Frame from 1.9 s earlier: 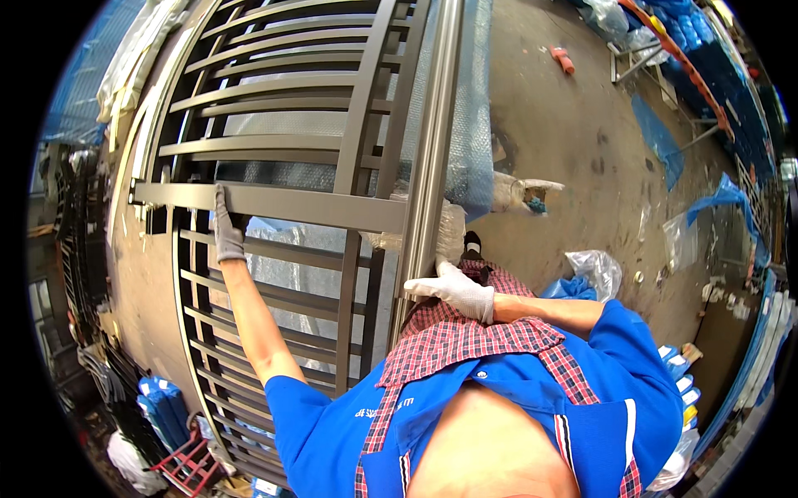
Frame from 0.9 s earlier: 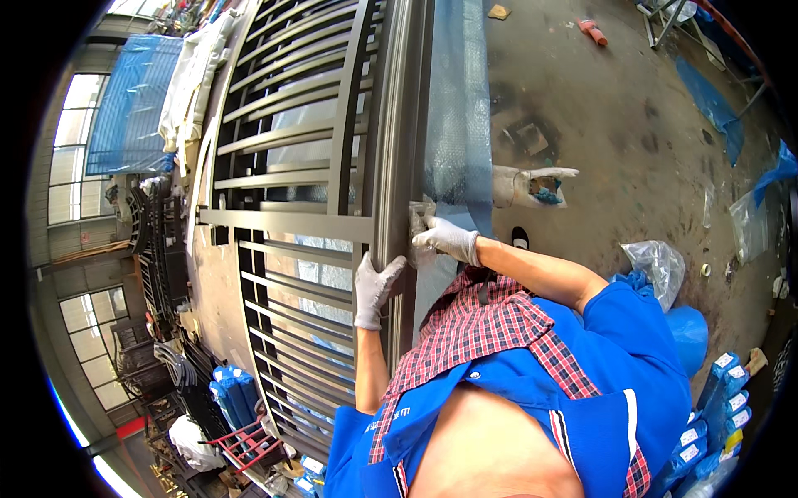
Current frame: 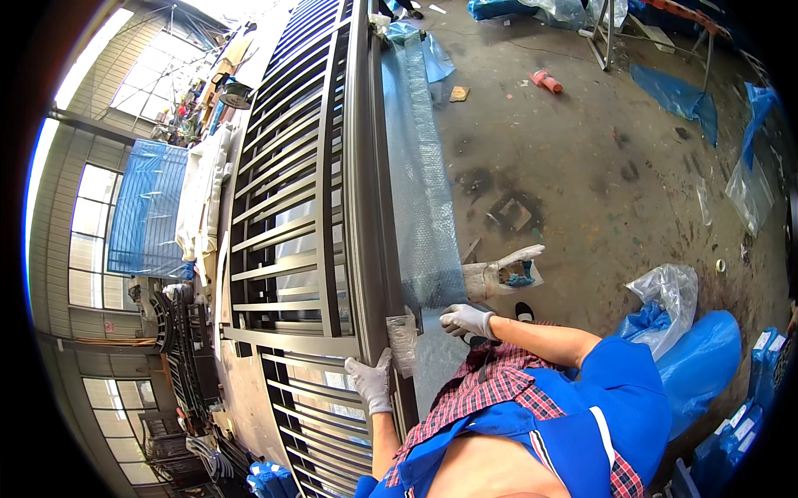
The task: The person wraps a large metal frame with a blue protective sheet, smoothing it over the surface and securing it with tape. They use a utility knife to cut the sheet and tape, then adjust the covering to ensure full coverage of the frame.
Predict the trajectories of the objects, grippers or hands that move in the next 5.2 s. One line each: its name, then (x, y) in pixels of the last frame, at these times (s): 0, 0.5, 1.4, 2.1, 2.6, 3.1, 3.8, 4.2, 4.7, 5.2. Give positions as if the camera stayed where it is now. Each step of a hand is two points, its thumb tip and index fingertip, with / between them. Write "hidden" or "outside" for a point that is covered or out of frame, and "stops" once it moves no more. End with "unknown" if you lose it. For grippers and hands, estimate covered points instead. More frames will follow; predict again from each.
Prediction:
large blue bubble wrap sheet: (436, 349) (437, 345) (437, 331) (466, 415) stops
left hand: (389, 352)/(350, 359) (384, 347)/(351, 352) (381, 344)/(360, 350) (384, 413)/(396, 406) (504, 418)/(507, 417) (467, 402)/(474, 402) (388, 403)/(396, 391) (371, 385)/(376, 369) (438, 390)/(443, 383) (510, 434)/(514, 431)
right hand: (440, 319)/(442, 320) (450, 338)/(451, 340) (508, 362)/(509, 355) (643, 344)/(643, 348) (588, 287)/(586, 290) (560, 328)/(559, 329) (572, 332)/(573, 334) (575, 325)/(575, 323) (599, 317)/(597, 320) (604, 310)/(604, 314)

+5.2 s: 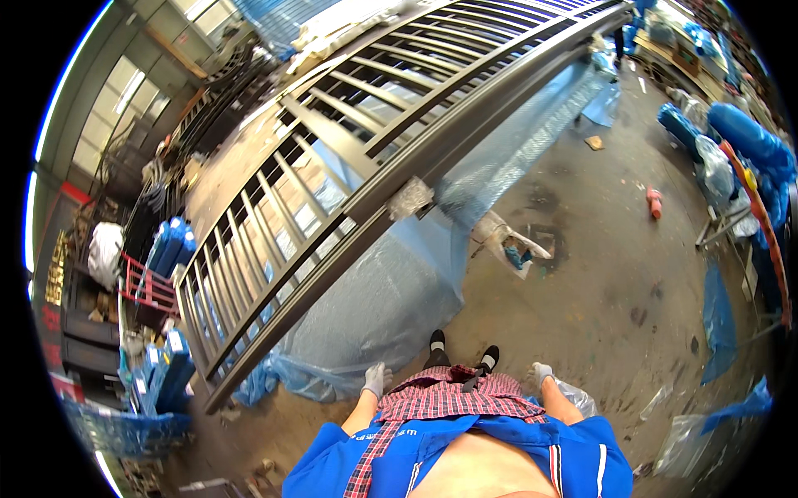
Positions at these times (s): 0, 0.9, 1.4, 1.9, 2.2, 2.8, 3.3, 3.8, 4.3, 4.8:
left hand: (382, 361)/(387, 363) (357, 377)/(363, 377) (358, 399)/(364, 399) (377, 434)/(377, 433) (343, 454)/(346, 451) (288, 464)/(292, 462) (286, 489)/(290, 489) (197, 413)/(198, 410) (207, 390)/(209, 389) (193, 342)/(194, 341)
right hand: (531, 361)/(528, 364) (228, 440)/(210, 451) (227, 316)/(223, 340) (286, 389)/(284, 381) (253, 404)/(252, 396) (210, 408)/(213, 402) (209, 392)/(214, 386) (208, 386)/(214, 382) (180, 331)/(185, 326) (175, 300)/(181, 297)

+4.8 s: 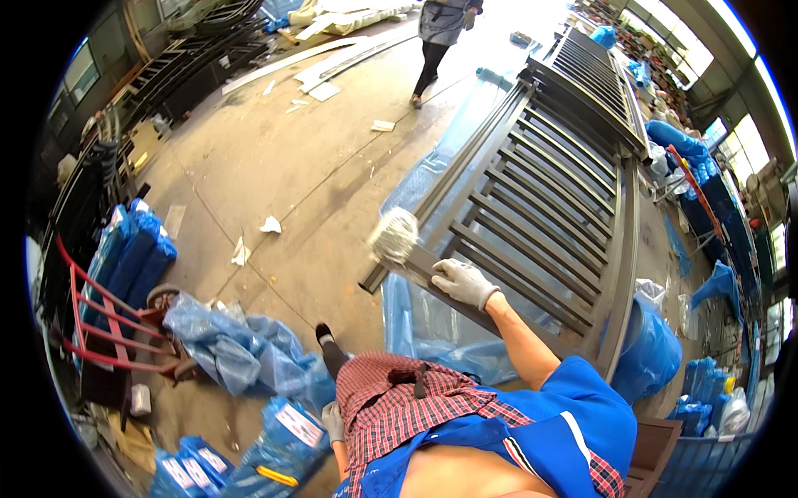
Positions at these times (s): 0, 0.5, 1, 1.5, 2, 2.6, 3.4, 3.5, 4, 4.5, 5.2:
dark slatted metal fence panel: (589, 77) (589, 77) (589, 77) (589, 77) (589, 77) (589, 77) (581, 98) (583, 100) (578, 98) (577, 98) (579, 105)
left hand: (334, 404)/(333, 401) (235, 262)/(237, 261) (314, 187)/(318, 190) (337, 136)/(338, 141) (418, 83)/(421, 90) (488, 63)/(489, 68) (526, 69)/(521, 73) (525, 68)/(521, 72) (516, 70)/(518, 72) stops
right hand: (434, 280)/(435, 270) (396, 227)/(405, 233) (404, 168)/(413, 179) (412, 108)/(417, 115) (468, 73)/(465, 77) (529, 72)/(524, 72) (556, 81)/(547, 87) (556, 80)/(547, 85) (556, 76)/(548, 80) (554, 73)/(547, 77) (571, 89)/(565, 91)

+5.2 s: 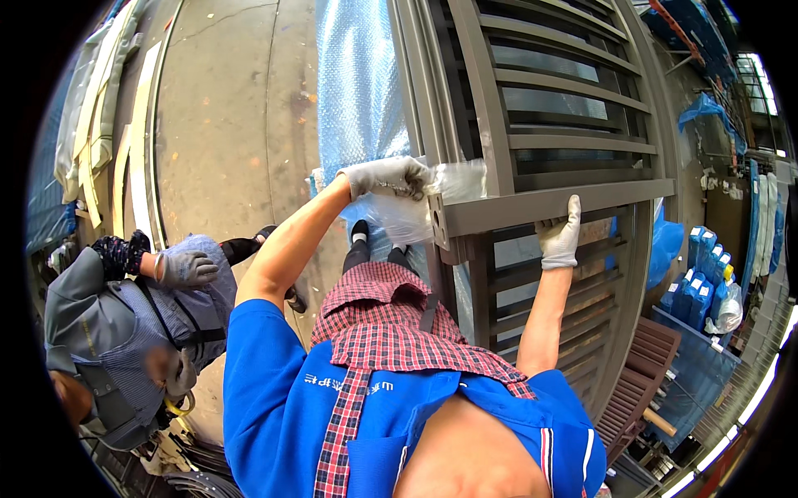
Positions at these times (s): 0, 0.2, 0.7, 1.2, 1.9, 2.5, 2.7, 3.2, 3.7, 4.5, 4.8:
dark slatted metal fence panel: (555, 87) (555, 94) (541, 26) outside outside outside stops
clear plastic corner wrap: (430, 199) (431, 218) (425, 204) (430, 200) (421, 203) (421, 203) (421, 203) (421, 203) (421, 203) hidden hidden
left hand: (413, 197)/(422, 194) (413, 209)/(419, 205) (401, 189)/(406, 178) (417, 197)/(420, 193) (388, 199)/(386, 198) (356, 270)/(357, 267) (342, 309)/(342, 307) (367, 348)/(366, 342) (374, 398)/(372, 391) (473, 478)/(480, 475) (485, 471)/(494, 466)
right hand: (576, 197)/(560, 199) (575, 199)/(559, 200) (573, 201)/(555, 192) (563, 197)/(533, 183) (562, 190)/(539, 178) (483, 271)/(471, 264) (438, 344)/(429, 332) (388, 429)/(396, 424) (376, 467)/(386, 459) (408, 487)/(408, 482) (437, 489)/(436, 485)

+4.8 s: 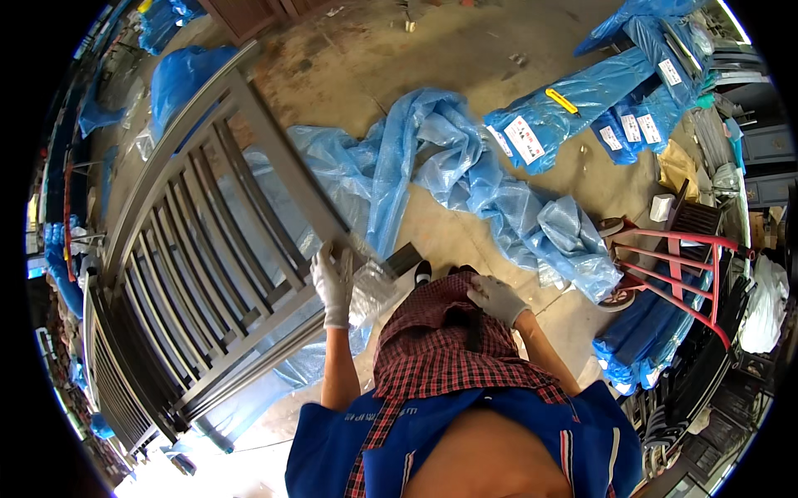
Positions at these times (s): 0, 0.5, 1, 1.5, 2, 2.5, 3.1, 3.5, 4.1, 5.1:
large blue bubble wrap sheet: (399, 156) (399, 156) (402, 174) (407, 145) (399, 91) (273, 101) (199, 161) (265, 201) (267, 211) (236, 250)
left hand: (347, 252)/(329, 242) (341, 269)/(319, 264) (333, 260)/(302, 263) (405, 239)/(347, 211) (414, 53)/(389, 38) unknown
right hand: (469, 293)/(474, 282) (477, 214)/(497, 214) (490, 191)/(503, 192) (424, 166)/(413, 168) (476, 125)/(467, 76) outside (200, 481)/(191, 484) (340, 145)/(330, 130) (451, 156)/(452, 159) (375, 167)/(366, 140)

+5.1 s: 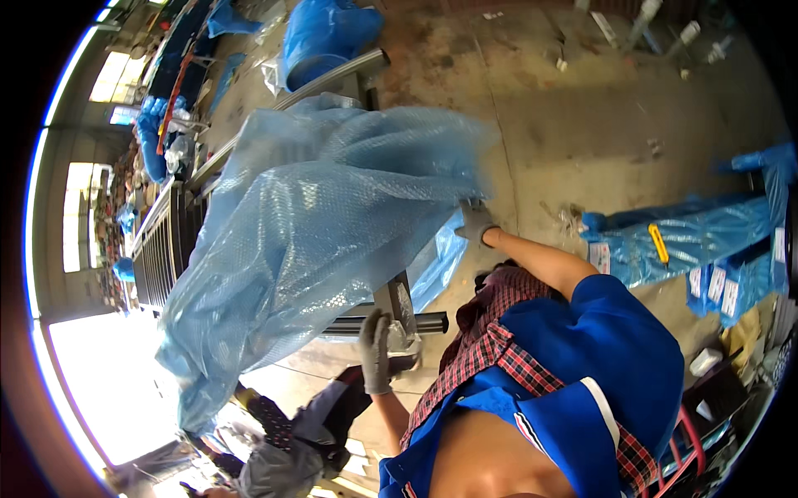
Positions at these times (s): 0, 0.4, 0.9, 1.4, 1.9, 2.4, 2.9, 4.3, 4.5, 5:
large blue bubble wrap sheet: (318, 230) (334, 219) (297, 224) (283, 184) (353, 68) (356, 142) (303, 90) (338, 158) (328, 143) (305, 142)
left hand: (384, 317)/(380, 307) (453, 276)/(448, 271) (459, 208)/(444, 205) (400, 202)/(343, 145) (483, 34)/(456, 75) (486, 86)/(445, 136) outside/(169, 18) (448, 62)/(448, 65) (435, 62)/(437, 66) (426, 66)/(426, 72)
right hand: (459, 229)/(465, 198) (442, 230)/(443, 220) (383, 124)/(373, 160) (439, 147)/(414, 144) (503, 15)/(490, 35) (473, 69)/(454, 71) (393, 7)/(391, 2) (433, 50)/(426, 48) (428, 41)/(418, 38) (427, 90)/(426, 91)

